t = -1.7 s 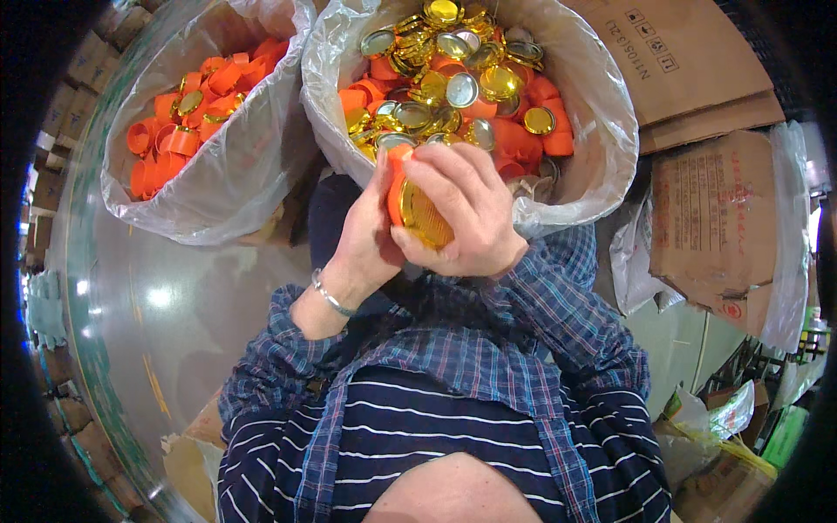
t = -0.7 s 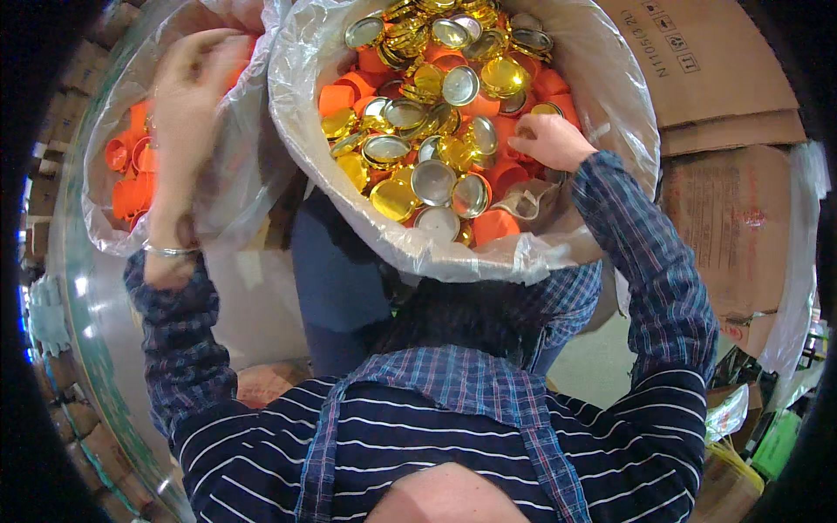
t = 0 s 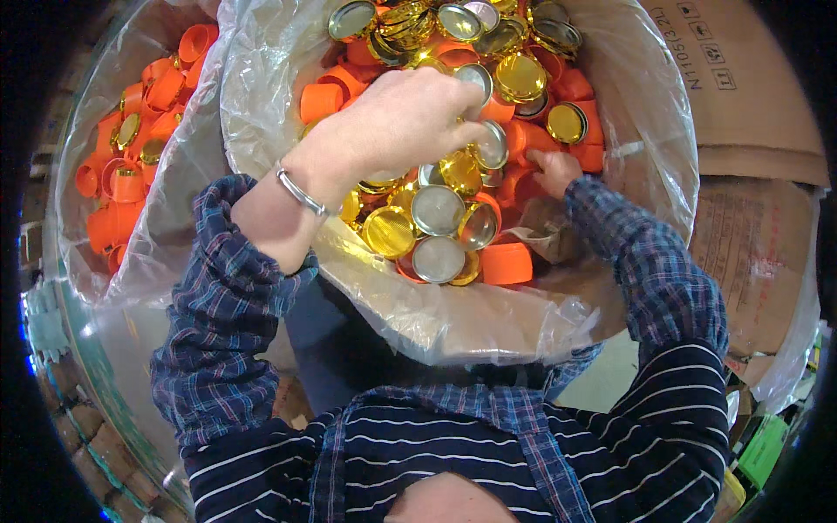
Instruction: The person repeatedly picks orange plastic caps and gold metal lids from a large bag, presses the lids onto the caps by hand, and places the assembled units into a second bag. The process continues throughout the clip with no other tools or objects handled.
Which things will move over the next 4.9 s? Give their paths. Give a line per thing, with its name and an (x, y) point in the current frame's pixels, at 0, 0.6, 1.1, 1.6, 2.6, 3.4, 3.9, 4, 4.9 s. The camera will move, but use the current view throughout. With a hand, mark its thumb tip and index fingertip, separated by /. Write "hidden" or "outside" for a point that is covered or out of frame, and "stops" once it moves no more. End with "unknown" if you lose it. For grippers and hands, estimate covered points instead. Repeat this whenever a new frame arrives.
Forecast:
orange plastic cap: hidden (419, 112) (282, 205) (322, 258) (398, 353) (402, 339) (400, 344) (386, 339) hidden
gold metal lid: hidden hidden hidden (495, 128) (462, 337) (456, 332) (453, 330) (432, 330) hidden
left hand: (473, 127)/(458, 114) (408, 170)/(406, 150) (204, 220)/(245, 153) (233, 263)/(282, 200) (355, 349)/(392, 302) (426, 394)/(420, 345) (344, 355)/(397, 297) (315, 301)/(383, 248) (414, 102)/(392, 84)
right hand: (537, 175)/(529, 156) (461, 84)/(463, 80) (473, 164)/(499, 158) (506, 125)/(517, 113) (426, 354)/(442, 283) (459, 303)/(432, 241) (425, 336)/(451, 270) (401, 345)/(440, 298) (497, 169)/(499, 142)

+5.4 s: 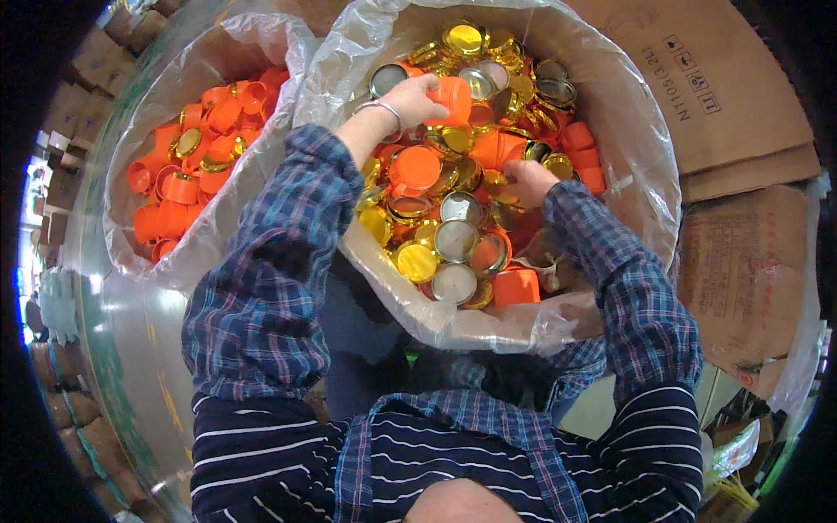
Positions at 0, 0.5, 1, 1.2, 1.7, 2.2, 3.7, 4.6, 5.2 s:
orange plastic cap: (447, 101) (456, 238) (412, 282) (392, 264) (424, 328) (436, 320) (354, 326) hidden hidden
gold metal lid: hidden (516, 213) (464, 251) (455, 257) (468, 304) (491, 315) (401, 305) hidden hidden
orange plastic cap: (415, 170) (415, 170) (415, 170) (415, 170) (415, 170) (415, 170) (415, 170) (415, 178) (475, 155)
left hand: (445, 111)/(431, 101) (457, 198)/(449, 215) (433, 237)/(405, 236) (442, 256)/(399, 262) (422, 267)/(410, 293) (485, 370)/(429, 283) (343, 257)/(363, 238) (439, 188)/(419, 155) (489, 154)/(464, 129)
right hand: (509, 188)/(511, 178) (538, 194)/(530, 168) (477, 247)/(507, 188) (492, 243)/(502, 186) (448, 305)/(471, 228) (525, 226)/(459, 224) (382, 329)/(412, 260) (453, 223)/(473, 200) (520, 158)/(525, 143)

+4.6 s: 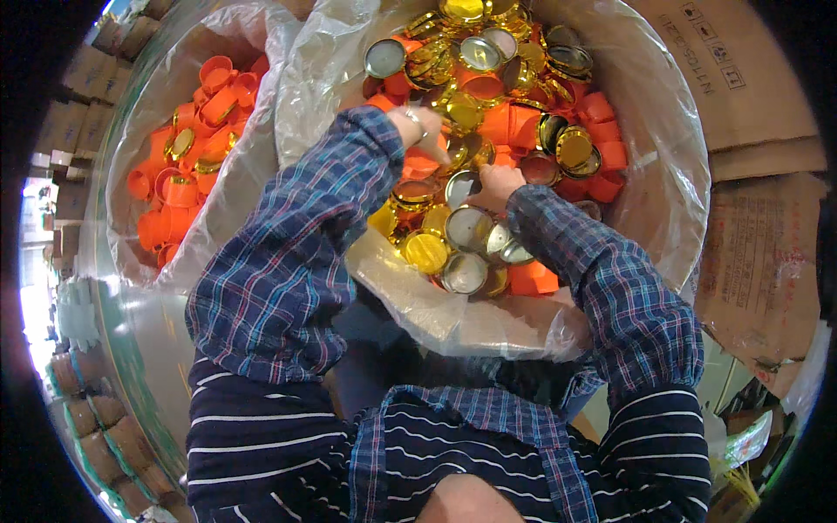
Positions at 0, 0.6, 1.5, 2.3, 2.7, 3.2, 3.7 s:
orange plastic cap: (421, 158) (481, 136) (441, 327) (462, 306) (482, 304) (485, 345) (483, 321)
gold metal lid: hidden (529, 123) (500, 324) (501, 302) (517, 326) (507, 368) (521, 336)
left hand: (447, 168)/(425, 133) (497, 134)/(468, 105) (406, 316)/(440, 269) (428, 265)/(469, 247) (520, 368)/(463, 279) (512, 387)/(486, 307) (441, 323)/(477, 300)
right hand: (465, 204)/(485, 178) (533, 137)/(539, 119) (469, 353)/(530, 246) (462, 304)/(495, 251) (570, 259)/(508, 236) (524, 303)/(495, 287) (566, 270)/(521, 251)

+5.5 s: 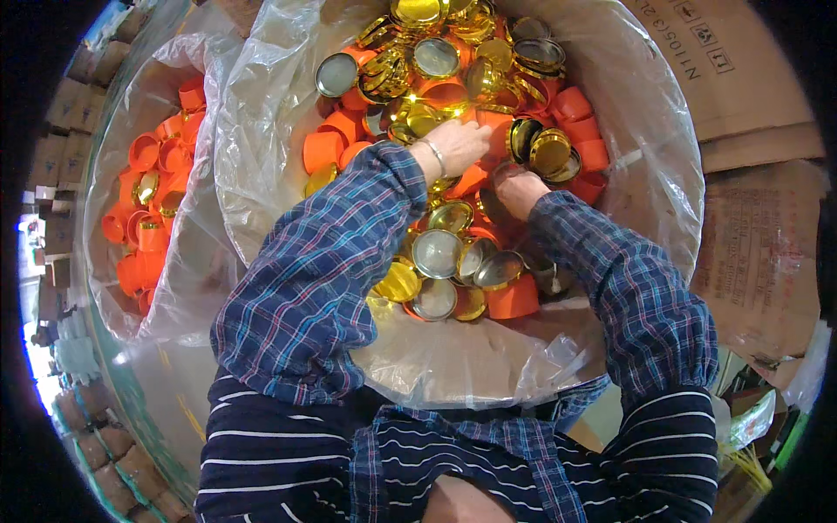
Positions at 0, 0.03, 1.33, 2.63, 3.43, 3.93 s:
orange plastic cap: (489, 133) (489, 134) (436, 391) (433, 360) (405, 325) (148, 308)
gold metal lid: hidden hidden (484, 430) (477, 375) (441, 352) (174, 302)
left hand: (465, 155)/(473, 149) (465, 153)/(473, 147) (369, 389)/(417, 337) (401, 373)/(428, 331) (363, 379)/(393, 336) (144, 331)/(151, 291)
right hand: (508, 198)/(508, 195) (507, 199)/(507, 196) (452, 460)/(526, 406) (447, 379)/(455, 335) (425, 349)/(422, 297) (398, 395)/(397, 356)

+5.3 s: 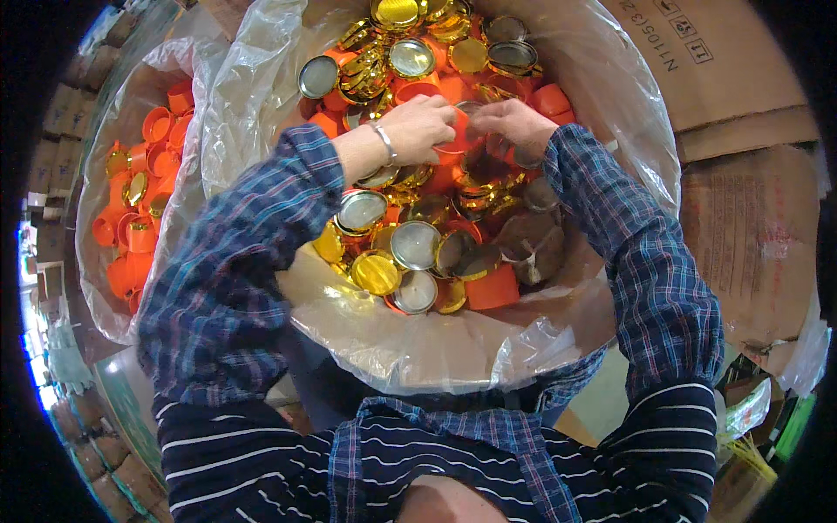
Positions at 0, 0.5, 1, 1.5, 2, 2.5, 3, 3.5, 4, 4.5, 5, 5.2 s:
orange plastic cap: (452, 131) (261, 224) (358, 288) (356, 416) (386, 388) (403, 390) (421, 393) (421, 433) (390, 387) (404, 382) (101, 262) hidden
gold metal lid: hidden (477, 166) (466, 214) (399, 420) (421, 388) (440, 413) (452, 418) (446, 459) (439, 386) (451, 370) (125, 247) hidden
left hand: (433, 158)/(447, 135) (216, 216)/(240, 198) (275, 282)/(324, 236) (284, 375)/(337, 324) (348, 336)/(393, 312) (456, 435)/(373, 368) (457, 448)/(407, 374) (456, 454)/(410, 406) (391, 405)/(402, 331) (382, 410)/(416, 359) (97, 275)/(82, 260) (112, 253)/(101, 225)
right hand: (475, 130)/(474, 133) (483, 188)/(484, 176) (475, 203)/(480, 169) (387, 470)/(381, 390) (390, 420)/(378, 347) (459, 376)/(418, 321) (477, 348)/(430, 331) (453, 436)/(426, 391) (425, 404)/(462, 332) (437, 377)/(460, 311) (475, 347)/(476, 309) (529, 233)/(535, 219)

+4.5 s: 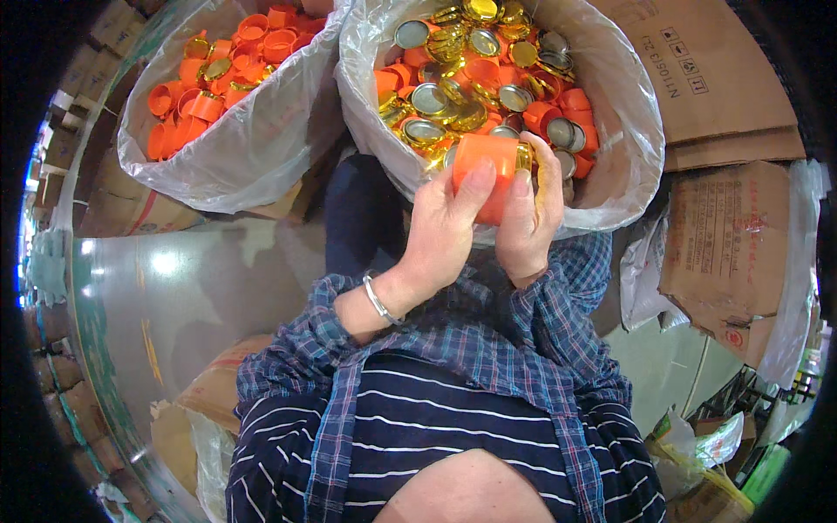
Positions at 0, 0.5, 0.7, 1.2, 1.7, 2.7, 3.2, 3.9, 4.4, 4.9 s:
orange plastic cap: (485, 177) (234, 46) hidden hidden hidden hidden hidden hidden hidden hidden
gold metal lid: (524, 163) (265, 47) hidden hidden hidden hidden hidden hidden hidden hidden
orange plastic cap: (540, 118) (540, 118) (540, 118) (520, 103) (496, 87) (500, 164) (477, 185) (455, 167) (413, 150) (245, 70)
gold metal lid: hidden hidden hidden hidden (536, 127) (542, 167) (511, 187) (478, 196) (452, 160) (270, 76)
left hand: (481, 165)/(496, 162) (231, 47)/(210, 41) (284, 26)/(277, 11) (537, 131)/(538, 128) (496, 88)/(487, 82) (453, 126)/(493, 116) (451, 133)/(484, 136) (429, 138)/(472, 140) (371, 138)/(424, 126) (228, 38)/(217, 45)
right hand: (512, 170)/(529, 138) (527, 188)/(526, 171) (559, 148)/(561, 148) (556, 145)/(565, 127) (544, 126)/(546, 118) (526, 196)/(552, 115) (492, 198)/(515, 144) (448, 202)/(476, 148) (412, 170)/(466, 109) (490, 124)/(495, 101)

